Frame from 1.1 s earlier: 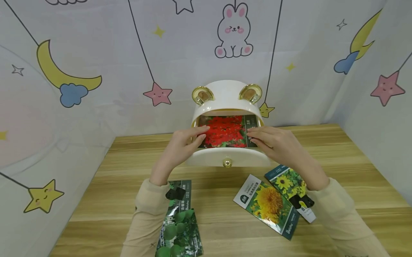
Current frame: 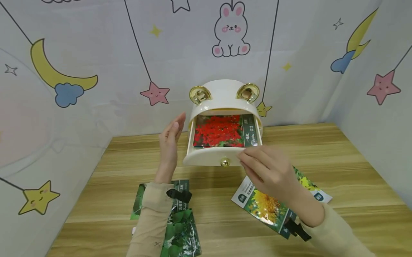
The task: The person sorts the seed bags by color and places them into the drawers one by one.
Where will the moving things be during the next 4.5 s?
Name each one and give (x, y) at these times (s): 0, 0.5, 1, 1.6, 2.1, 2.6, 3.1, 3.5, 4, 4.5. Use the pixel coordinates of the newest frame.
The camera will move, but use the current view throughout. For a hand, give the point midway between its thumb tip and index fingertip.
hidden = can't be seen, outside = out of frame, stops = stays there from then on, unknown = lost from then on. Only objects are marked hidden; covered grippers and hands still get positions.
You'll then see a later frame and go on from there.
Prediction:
white arched top drawer with gold knob: (225, 155) (224, 155) (224, 154) (224, 154) (226, 148) (225, 140) (225, 134) (225, 129) (225, 124) (224, 121)
right hand: (236, 157) (221, 167) (216, 165) (218, 163) (219, 157) (218, 149) (217, 144) (217, 139) (218, 132) (217, 127)

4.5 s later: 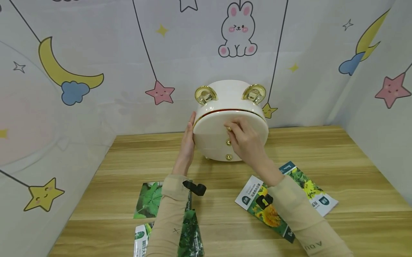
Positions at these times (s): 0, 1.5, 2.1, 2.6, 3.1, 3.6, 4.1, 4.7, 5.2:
right hand: (223, 128) (224, 131) (224, 144) (223, 143) (224, 142) (224, 143) (224, 143) (224, 144) (223, 147)

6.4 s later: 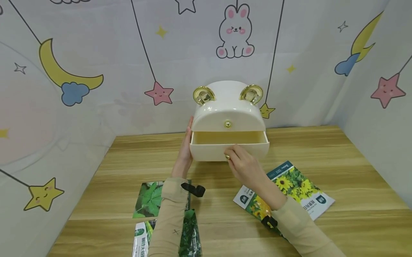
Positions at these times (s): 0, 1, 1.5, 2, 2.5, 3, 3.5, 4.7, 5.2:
white rectangular drawer with gold knob: (229, 148) (228, 150) (228, 152) (229, 154) stops
right hand: (222, 155) (221, 162) (221, 165) (223, 167) (222, 170) (223, 172) (223, 172) (235, 183) (245, 191)

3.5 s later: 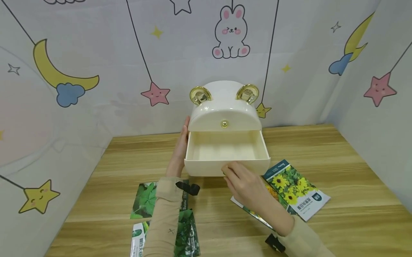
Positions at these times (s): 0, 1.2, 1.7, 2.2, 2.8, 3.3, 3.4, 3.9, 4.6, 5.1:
orange-yellow flower seed packet: (254, 213) (254, 213) (254, 213) (254, 213) (254, 213) (254, 213) (254, 213) (262, 198) stops
left hand: (184, 121) (182, 135) (182, 147) (194, 164) (222, 186) (238, 205) (241, 207) (250, 210) unknown
right hand: (220, 172) (232, 182) (242, 189) (248, 194) (253, 198) (258, 207) (259, 208) (262, 210) stops

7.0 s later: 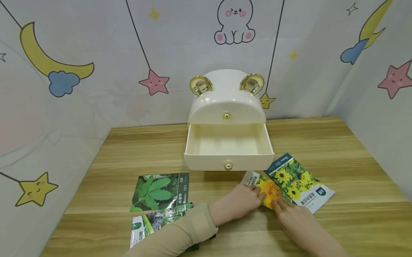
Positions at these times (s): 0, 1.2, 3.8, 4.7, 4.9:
orange-yellow flower seed packet: (270, 194) (274, 202) (247, 159) (238, 142) (238, 142)
left hand: (256, 197) (257, 199) (222, 159) (216, 141) (216, 141)
right hand: (271, 208) (284, 213) (273, 152) (255, 142) (254, 142)

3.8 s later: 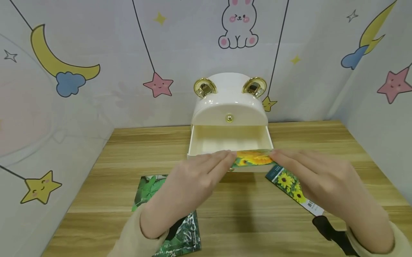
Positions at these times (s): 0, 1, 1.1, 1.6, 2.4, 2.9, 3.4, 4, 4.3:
orange-yellow flower seed packet: (251, 158) (241, 143) (241, 143) (240, 143) (237, 141) (235, 139) (234, 140) (234, 143) (234, 143)
left hand: (226, 158) (219, 142) (219, 142) (220, 143) (224, 142) (221, 141) (220, 141) (221, 140) (220, 137)
right hand: (276, 151) (258, 143) (256, 144) (255, 144) (248, 141) (245, 142) (243, 143) (245, 141) (246, 141)

